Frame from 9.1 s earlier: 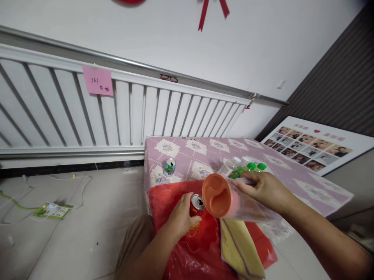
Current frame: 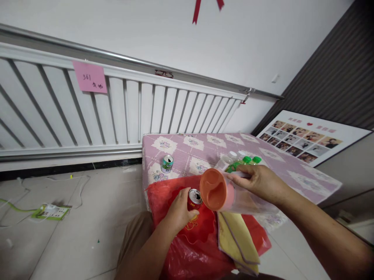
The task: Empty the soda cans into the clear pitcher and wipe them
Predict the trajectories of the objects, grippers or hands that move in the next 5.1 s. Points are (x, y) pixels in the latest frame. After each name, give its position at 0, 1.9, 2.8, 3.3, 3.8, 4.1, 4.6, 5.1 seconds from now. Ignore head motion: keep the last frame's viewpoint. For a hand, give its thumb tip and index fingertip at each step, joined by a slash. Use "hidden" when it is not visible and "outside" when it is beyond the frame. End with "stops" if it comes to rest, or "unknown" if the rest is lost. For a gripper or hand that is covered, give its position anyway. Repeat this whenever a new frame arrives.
yellow cloth: (237, 239) (237, 239) (240, 227) (251, 228) (227, 222) (219, 227) (222, 224) (220, 228)

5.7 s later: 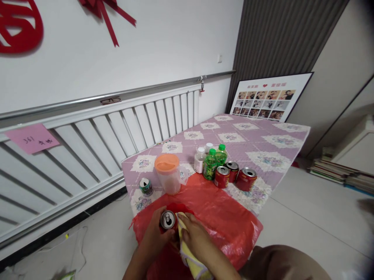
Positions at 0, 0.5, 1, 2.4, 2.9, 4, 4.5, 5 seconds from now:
right hand: (187, 232)/(175, 214) (186, 229)/(175, 213) (186, 227)/(176, 211) (187, 225)/(175, 211) (188, 225)/(178, 210) (188, 227)/(176, 213) (187, 222)/(176, 207) (186, 226)/(175, 212)

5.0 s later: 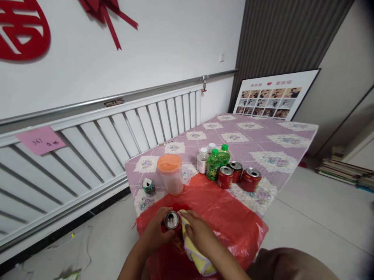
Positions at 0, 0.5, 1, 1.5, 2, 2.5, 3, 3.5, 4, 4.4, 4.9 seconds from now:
yellow cloth: (194, 247) (194, 247) (190, 239) (192, 238) (194, 249) (189, 224) (194, 243) (186, 247) stops
left hand: (169, 233)/(174, 210) (168, 233)/(174, 208) (174, 229)/(173, 213) (169, 233)/(175, 210) (169, 234)/(174, 211) (168, 235)/(175, 210) (169, 234)/(174, 211) (175, 227)/(171, 212) (175, 226)/(169, 209) (169, 234)/(171, 206) (174, 228)/(167, 209)
right hand: (189, 226)/(178, 212) (189, 226)/(178, 212) (187, 220)/(176, 206) (186, 219)/(175, 207) (189, 227)/(177, 213) (181, 209)/(168, 206) (182, 217)/(173, 212) (187, 232)/(180, 214) (188, 229)/(180, 212) stops

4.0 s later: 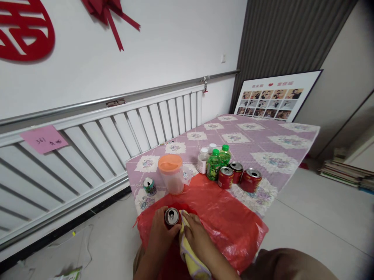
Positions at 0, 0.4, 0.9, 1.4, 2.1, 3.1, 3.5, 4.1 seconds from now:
yellow cloth: (189, 249) (189, 248) (187, 249) (186, 243) (186, 245) (184, 240) (186, 246) (186, 245)
left hand: (175, 225)/(169, 209) (169, 233)/(172, 206) (174, 228)/(167, 208) (169, 232)/(169, 207) (169, 231)/(167, 206) (171, 227)/(167, 207) (169, 231)/(167, 204) (172, 225)/(166, 207)
right hand: (188, 228)/(181, 212) (188, 226)/(181, 210) (186, 227)/(180, 211) (185, 223)/(179, 208) (185, 223)/(179, 208) (184, 220)/(178, 205) (185, 224)/(180, 210) (185, 224)/(179, 209)

